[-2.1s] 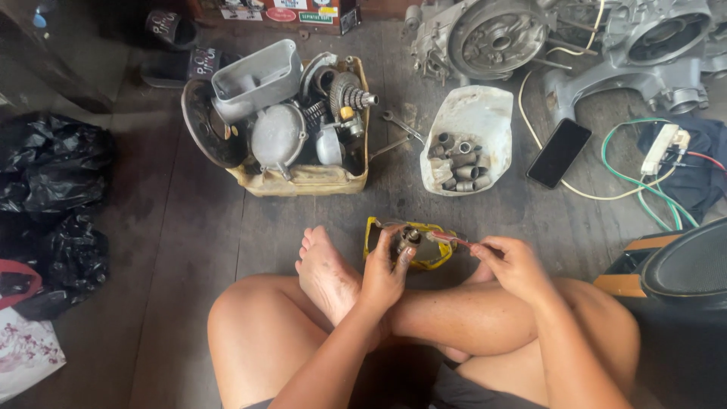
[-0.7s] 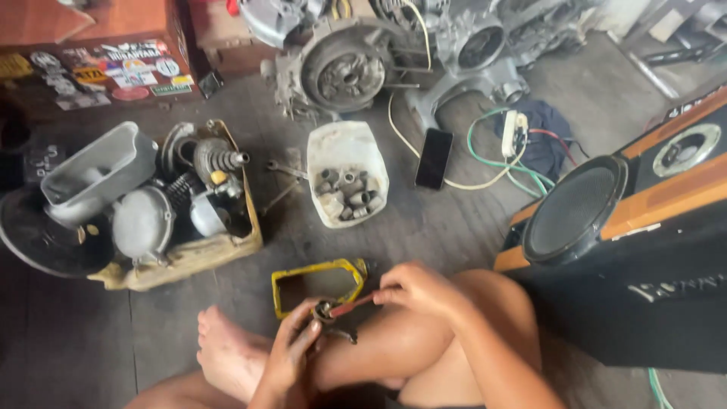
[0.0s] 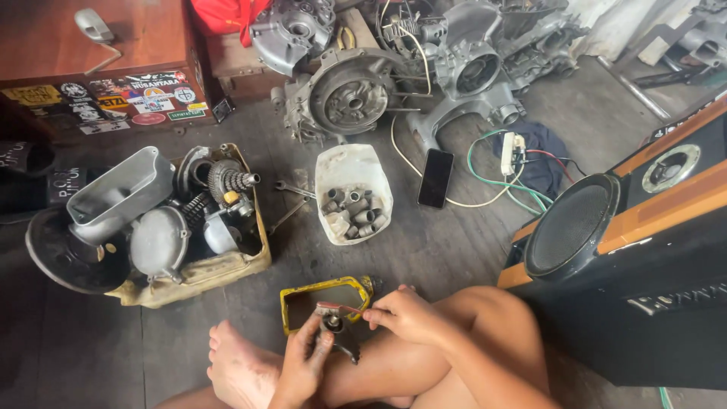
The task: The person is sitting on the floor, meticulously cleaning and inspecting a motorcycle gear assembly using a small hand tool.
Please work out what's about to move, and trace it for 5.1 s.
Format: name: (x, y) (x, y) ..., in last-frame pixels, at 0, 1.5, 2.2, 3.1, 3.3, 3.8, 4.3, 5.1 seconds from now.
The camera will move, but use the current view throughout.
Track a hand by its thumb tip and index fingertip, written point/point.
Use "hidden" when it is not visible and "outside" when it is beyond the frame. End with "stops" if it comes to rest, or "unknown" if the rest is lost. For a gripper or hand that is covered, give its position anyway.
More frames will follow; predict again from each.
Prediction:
metal gear shaft: (334, 325) (314, 302) (314, 297) (319, 304) (320, 294) (321, 298) (325, 303) (324, 308)
red toothbrush: (354, 311) (341, 298) (360, 299) (352, 291) (352, 288) (356, 289) (358, 299) (362, 297)
left hand: (331, 335)/(335, 319) (322, 317)/(312, 296) (317, 311)/(312, 293) (320, 305)/(337, 297) (329, 302)/(338, 294) (335, 306)/(327, 308) (340, 313)/(325, 311) (333, 314)/(327, 314)
right hand: (368, 316)/(378, 330) (361, 318)/(342, 307) (382, 312)/(368, 307) (360, 292)/(361, 295) (362, 290)/(364, 292) (365, 293)/(367, 297) (364, 298)/(363, 299) (372, 299)/(373, 301)

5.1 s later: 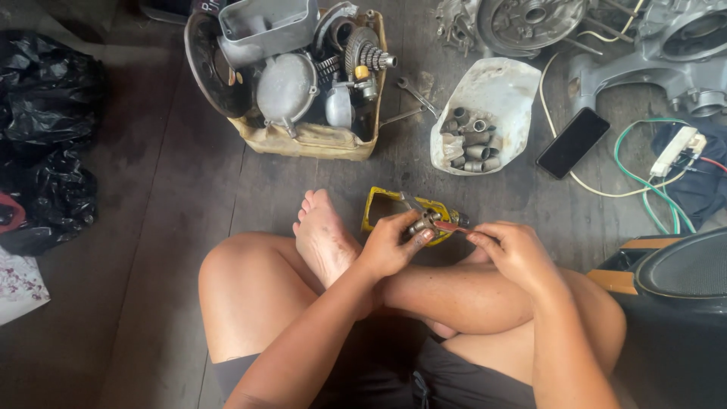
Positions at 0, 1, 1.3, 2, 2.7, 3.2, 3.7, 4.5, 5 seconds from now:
metal gear shaft: (424, 224) (410, 224) (395, 204) (403, 208) (396, 197) (401, 219) (401, 211) (403, 214) (401, 200)
red toothbrush: (461, 229) (448, 236) (441, 236) (434, 243) (435, 236) (445, 234) (444, 248) (447, 247) (458, 239)
left hand: (432, 233)/(423, 231) (394, 215)/(416, 210) (383, 193)/(396, 184) (394, 198)/(409, 194) (388, 198)/(401, 189) (407, 214)/(403, 191) (410, 220)/(402, 193) (416, 222)/(406, 194) (354, 203)/(348, 187)
right hand: (473, 237)/(469, 238) (461, 251)/(457, 244) (452, 240)/(445, 238) (438, 242)/(439, 241) (440, 247)/(439, 247) (447, 242)/(443, 239) (448, 252)/(445, 250) (455, 250)/(452, 245) (452, 240)/(450, 241)

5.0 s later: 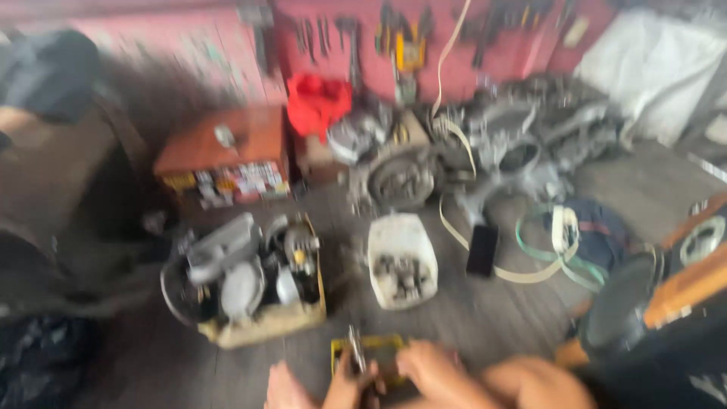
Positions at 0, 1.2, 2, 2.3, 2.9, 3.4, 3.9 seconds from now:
metal gear shaft: (358, 352) (358, 355) (348, 358) (353, 351) (357, 370) (354, 361) (350, 358)
red toothbrush: (407, 370) (391, 369) (389, 341) (392, 363) (394, 369) (393, 391) (400, 366)
left hand: (315, 371)/(307, 357) (370, 374)/(360, 348) (366, 364)/(356, 355) (368, 365)/(363, 351) (348, 357)/(358, 361) (355, 356)/(358, 356) (367, 362)/(361, 358)
right hand: (402, 373)/(401, 375) (388, 374)/(389, 375) (391, 343)/(383, 323) (394, 369)/(396, 364) (410, 375)/(407, 375) (402, 389)/(400, 391) (423, 315)/(420, 305)

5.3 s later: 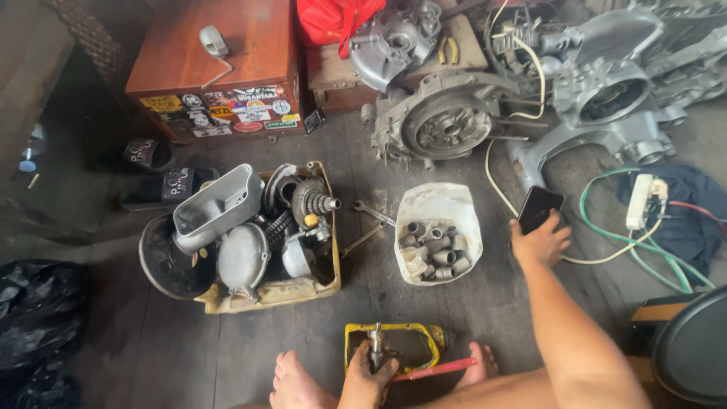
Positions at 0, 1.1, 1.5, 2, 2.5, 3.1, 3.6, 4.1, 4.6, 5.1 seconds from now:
metal gear shaft: (376, 348) (360, 339) stops
red toothbrush: (435, 370) (420, 353) (420, 351) stops
left hand: (337, 369)/(317, 351) (378, 353)/(370, 342) stops
right hand: (511, 222)/(550, 210) (507, 254)/(523, 233) (504, 256)/(534, 222) (504, 258)/(516, 221) (504, 256)/(525, 239) (506, 259)/(532, 231) (506, 258)/(526, 233) (504, 257)/(524, 230) (509, 254)/(533, 229) (506, 264)/(528, 235)

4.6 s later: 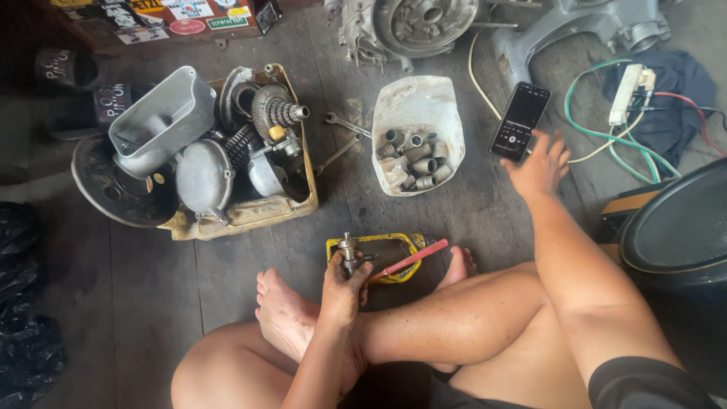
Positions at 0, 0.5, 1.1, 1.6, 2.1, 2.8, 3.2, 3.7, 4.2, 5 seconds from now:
right hand: (506, 163)/(534, 134) (502, 175)/(528, 141) (500, 177)/(525, 137) (498, 177)/(523, 136) (498, 177)/(522, 138) (498, 177)/(524, 139) (497, 174)/(532, 131) (522, 123)/(561, 94) (519, 134)/(545, 121) (519, 188)/(520, 188)

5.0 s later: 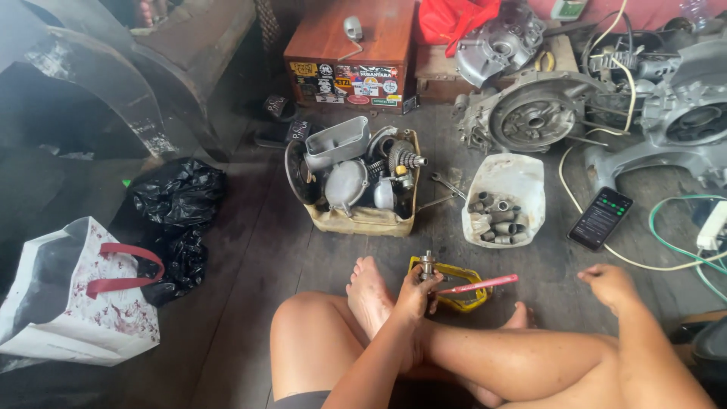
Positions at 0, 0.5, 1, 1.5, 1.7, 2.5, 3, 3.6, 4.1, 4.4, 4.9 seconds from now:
red toothbrush: (477, 285) (477, 294) (475, 297) (474, 301) (475, 299) (475, 291) (474, 294) (475, 295) (474, 293) (481, 302) (474, 298)
right hand: (582, 273)/(583, 275) (563, 280)/(563, 285) (557, 290)/(558, 291) (552, 294)/(555, 288) (558, 282)/(568, 271) (606, 255)/(609, 251) (583, 262)/(596, 247) (583, 264)/(594, 247) (591, 258)/(621, 234) (559, 238)/(564, 231) (482, 309)/(478, 301)

